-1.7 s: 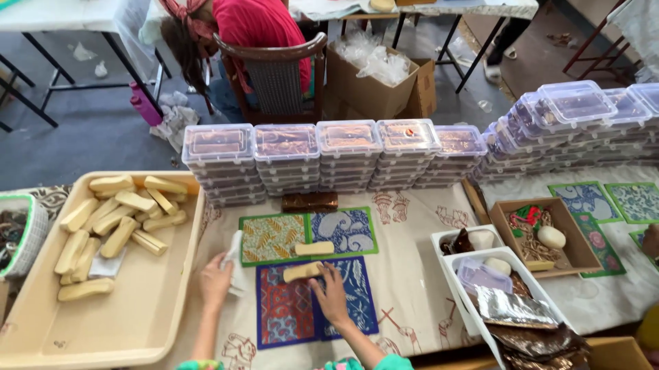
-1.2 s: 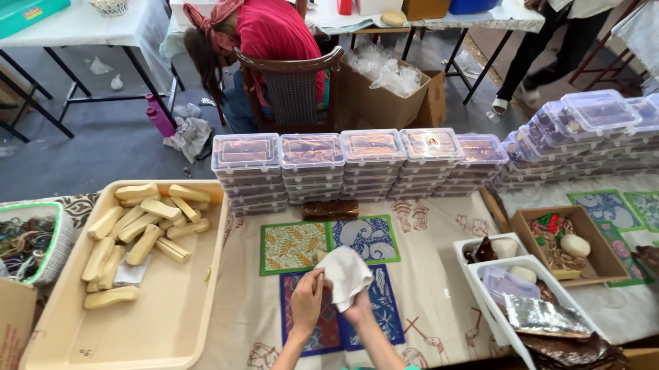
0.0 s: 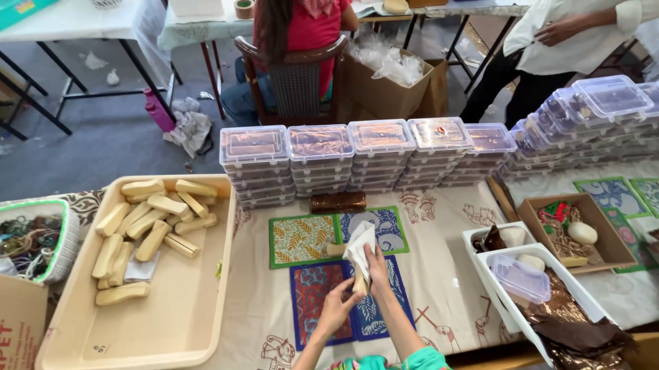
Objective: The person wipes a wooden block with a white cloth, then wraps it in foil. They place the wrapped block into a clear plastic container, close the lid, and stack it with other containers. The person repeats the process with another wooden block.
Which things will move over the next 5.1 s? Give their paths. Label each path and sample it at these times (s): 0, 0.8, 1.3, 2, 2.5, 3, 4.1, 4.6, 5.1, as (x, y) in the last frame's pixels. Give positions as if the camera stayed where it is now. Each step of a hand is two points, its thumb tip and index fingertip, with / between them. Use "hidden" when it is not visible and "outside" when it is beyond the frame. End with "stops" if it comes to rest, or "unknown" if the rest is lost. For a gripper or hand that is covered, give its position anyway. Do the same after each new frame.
white cloth: (359, 245) (353, 259) (347, 249) (366, 235) (344, 260) (357, 239) (363, 249) (344, 269) (371, 248)
pale wooden block: (360, 280) (336, 265) (352, 267) (366, 264) (324, 251) (360, 268) (362, 262) (337, 257) (344, 256)
left hand: (360, 290)/(355, 278) (330, 275)/(326, 253) (352, 274)/(324, 238) (364, 280)/(359, 260) (341, 267)/(304, 234) (364, 282)/(339, 250) (352, 271)/(352, 264) (351, 273)/(318, 259) (328, 257)/(328, 255)
right hand: (367, 245)/(365, 238) (355, 250)/(351, 252) (354, 246)/(360, 238) (377, 234)/(376, 227) (347, 252)/(343, 251) (369, 245)/(363, 242) (378, 248)/(365, 246) (352, 265)/(343, 263) (385, 250)/(373, 249)

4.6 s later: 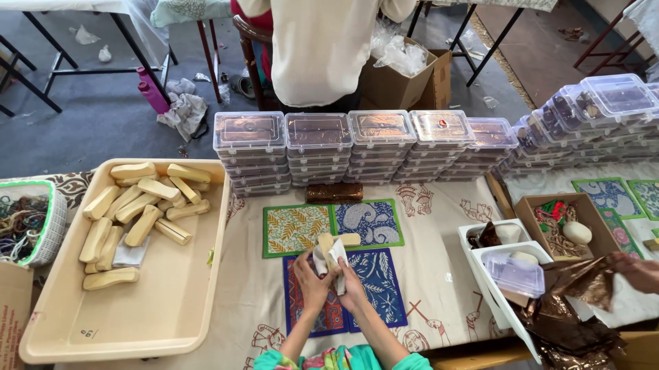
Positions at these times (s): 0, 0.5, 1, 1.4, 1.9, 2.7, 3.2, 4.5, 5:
white cloth: (334, 262) (361, 243) (349, 236) (352, 242) (346, 277) (366, 267) (355, 237) (368, 239) (361, 236)
pale wooden block: (327, 250) (335, 249) (352, 264) (362, 269) (338, 252) (348, 258) hidden hidden hidden
pale wooden block: (347, 239) (347, 239) (347, 239) (347, 239) (347, 239) (341, 229) (337, 251) (360, 261) (362, 268)
left hand: (340, 266)/(308, 251) (318, 250)/(318, 247) (337, 264)/(343, 269) (354, 284)/(333, 262) (341, 274)/(317, 227) (332, 244)/(331, 226) (347, 265)/(343, 248) (347, 269)/(347, 259) (355, 287)/(353, 259)
right hand: (342, 258)/(333, 256) (376, 245)/(364, 243) (369, 242)/(357, 238) (368, 246)/(361, 240) (344, 262)/(337, 261) (368, 256)/(363, 259) (365, 239)/(355, 235) (379, 240)/(374, 236) (374, 238)/(372, 234)

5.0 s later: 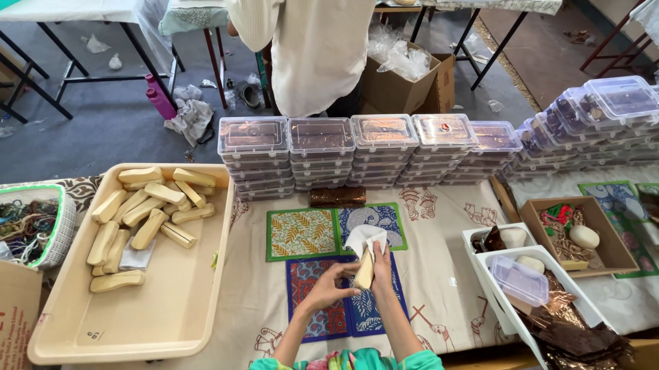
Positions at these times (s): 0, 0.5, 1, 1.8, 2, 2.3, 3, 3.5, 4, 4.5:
white cloth: (364, 239) (348, 263) (356, 252) (344, 252) (352, 259) (354, 255) (354, 245) (351, 246) (349, 267) (357, 248)
pale wooden block: (364, 269) (339, 244) (345, 261) (349, 245) (346, 251) (345, 258) (355, 270) (363, 268) (354, 247) (351, 251)
left hand: (358, 290)/(356, 262) (349, 272)/(326, 233) (342, 264)/(333, 254) (348, 272)/(318, 244) (348, 266)/(317, 229) (339, 259)/(337, 249) (341, 265)/(344, 271) (356, 283)/(349, 268) (350, 276)/(327, 251) (332, 272)/(319, 261)
right hand: (378, 242)/(376, 237) (350, 257)/(347, 251) (362, 249)/(358, 248) (350, 254)/(349, 246) (359, 254)/(351, 253) (365, 251)/(355, 250) (362, 244)/(359, 237) (371, 246)/(364, 243) (353, 258)/(352, 256) (361, 256)/(361, 249)

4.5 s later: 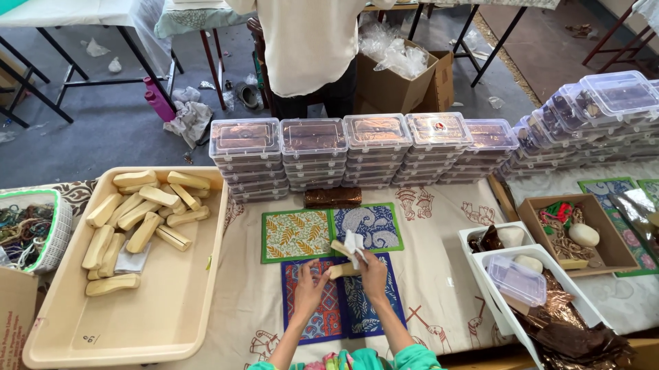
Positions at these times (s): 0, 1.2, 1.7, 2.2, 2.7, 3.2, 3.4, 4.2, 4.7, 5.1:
white cloth: (354, 247) (194, 261) (191, 279) stops
pale wooden block: (343, 270) (343, 270) (343, 270) (328, 278) (310, 257) (329, 240) (326, 238) (321, 243) (320, 242) (325, 255)
pale wooden block: (343, 250) (347, 249) (346, 250) (347, 254) (348, 252) (353, 240) (351, 241) (355, 244) (362, 252) (349, 251)
left hand: (329, 271)/(316, 260) (198, 279)/(190, 272) (320, 270)/(312, 254) (334, 289)/(329, 271) (320, 268)/(315, 258) (321, 252)/(325, 245) (317, 250)/(323, 242) (316, 246)/(318, 238) (321, 251)/(315, 237) (314, 251)/(322, 252)
right hand: (358, 255)/(358, 248) (359, 261)/(352, 245) (355, 260)/(354, 244) (353, 264)/(355, 247) (348, 263)/(357, 254) (362, 243)/(351, 240) (360, 245)/(349, 239) (356, 244)/(356, 239) (357, 244)/(357, 240) (341, 263)/(341, 242)

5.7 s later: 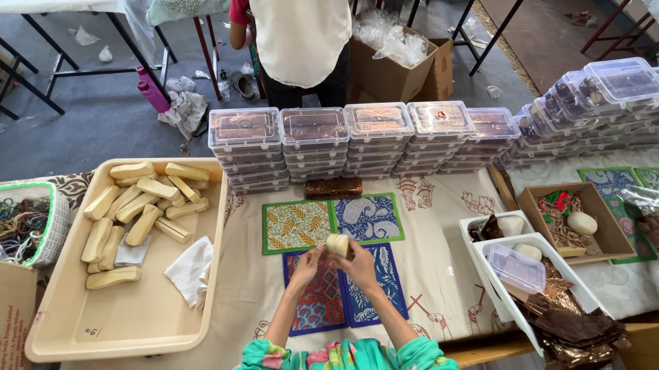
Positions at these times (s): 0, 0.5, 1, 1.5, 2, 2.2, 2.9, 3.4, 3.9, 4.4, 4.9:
pale wooden block: (333, 245) (341, 247) (335, 259) (334, 261) (339, 263) (339, 261) (340, 263) (341, 265) (336, 256) (338, 259) (341, 259)
left hand: (319, 244)/(330, 256) (340, 262)/(318, 235) (326, 267)/(327, 248) (330, 261)/(326, 251) (334, 273)/(332, 242) (333, 266)/(330, 240) (332, 270)/(325, 253) (330, 276)/(326, 250) (324, 263)/(325, 244) (325, 265)/(328, 245) (329, 267)/(327, 246)
right hand: (332, 256)/(338, 240) (350, 243)/(347, 238) (346, 266)/(346, 241) (342, 266)/(342, 250) (349, 272)/(344, 248) (349, 266)/(346, 247) (352, 267)/(349, 246) (353, 265)/(350, 248) (350, 260)/(343, 241) (351, 262)/(344, 244) (352, 263)/(349, 245)

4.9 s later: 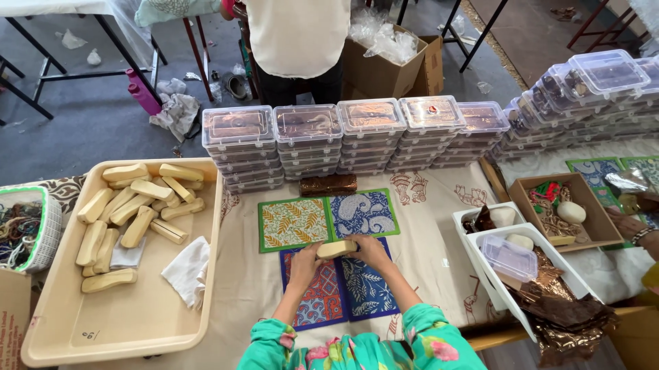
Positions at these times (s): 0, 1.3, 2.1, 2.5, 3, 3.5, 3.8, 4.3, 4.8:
copper and silver foil sheet: (478, 221) (478, 221) (474, 216) (476, 221) (474, 217) (469, 184) (383, 221) (349, 245) (334, 227)
left hand: (325, 260)/(323, 240) (326, 259)/(322, 241) (321, 258)/(319, 241) (320, 258)/(320, 243) (320, 258)/(319, 240) (322, 257)/(318, 238) (338, 246)/(318, 224) (326, 224)/(319, 218) (319, 247)/(295, 223)
right hand: (348, 256)/(345, 239) (348, 255)/(345, 238) (463, 216)/(470, 212) (474, 218)/(481, 211) (465, 210)/(470, 214) (496, 182)/(497, 182) (400, 203)/(401, 196) (374, 221)/(377, 196) (354, 237)/(366, 204)

